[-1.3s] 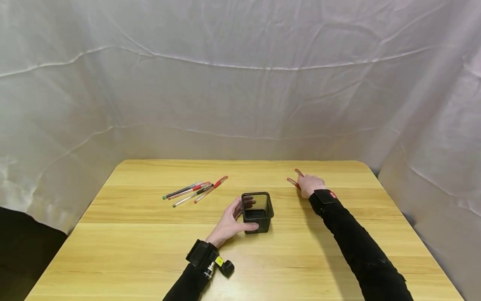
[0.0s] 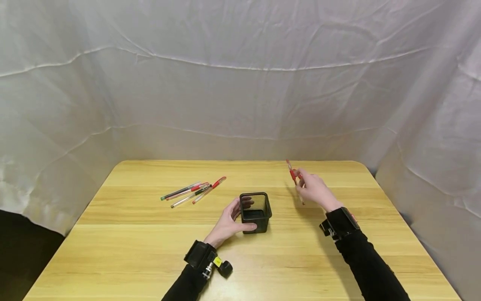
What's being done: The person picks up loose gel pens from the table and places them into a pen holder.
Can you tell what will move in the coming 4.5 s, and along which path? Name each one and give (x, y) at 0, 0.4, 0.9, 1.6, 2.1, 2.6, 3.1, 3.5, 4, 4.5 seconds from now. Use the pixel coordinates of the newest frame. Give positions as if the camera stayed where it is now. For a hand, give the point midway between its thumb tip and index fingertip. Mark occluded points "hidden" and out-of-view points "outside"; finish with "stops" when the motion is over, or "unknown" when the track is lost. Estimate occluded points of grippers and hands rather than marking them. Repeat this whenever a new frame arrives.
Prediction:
red gel pen: (296, 183) (293, 179) (283, 178) (265, 192) (260, 206) stops
right hand: (298, 182) (293, 181) (283, 179) (267, 191) (288, 195) (307, 196) (301, 192) (297, 189) (298, 191) (298, 196)

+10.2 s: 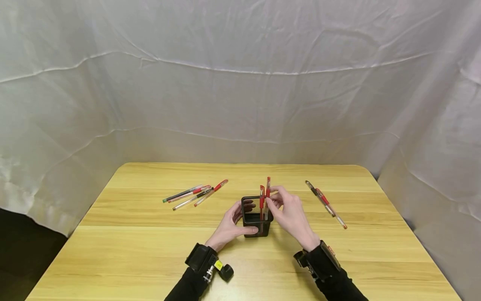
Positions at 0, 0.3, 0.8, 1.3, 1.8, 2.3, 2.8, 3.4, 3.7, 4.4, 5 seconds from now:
black gel pen: (320, 198) (320, 198) (320, 198) (320, 198) (320, 198) (319, 198) (319, 199) (316, 200) (316, 202) (315, 202) (310, 198)
right hand: (270, 196) (276, 199) (295, 201) (312, 199) (314, 196) (317, 196) (320, 198) (319, 198) (319, 199) (317, 201) (313, 200)

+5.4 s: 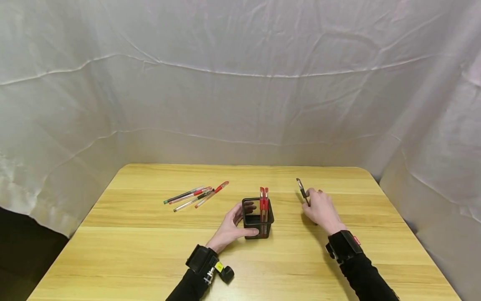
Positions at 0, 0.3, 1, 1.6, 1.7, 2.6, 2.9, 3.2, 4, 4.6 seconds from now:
black gel pen: (307, 201) (304, 201) (301, 198) (298, 190) (295, 189) (262, 199) (260, 202) (255, 212) stops
right hand: (308, 199) (305, 200) (302, 199) (298, 194) (295, 193) (263, 199) (261, 202) (278, 199) (324, 202) (330, 210)

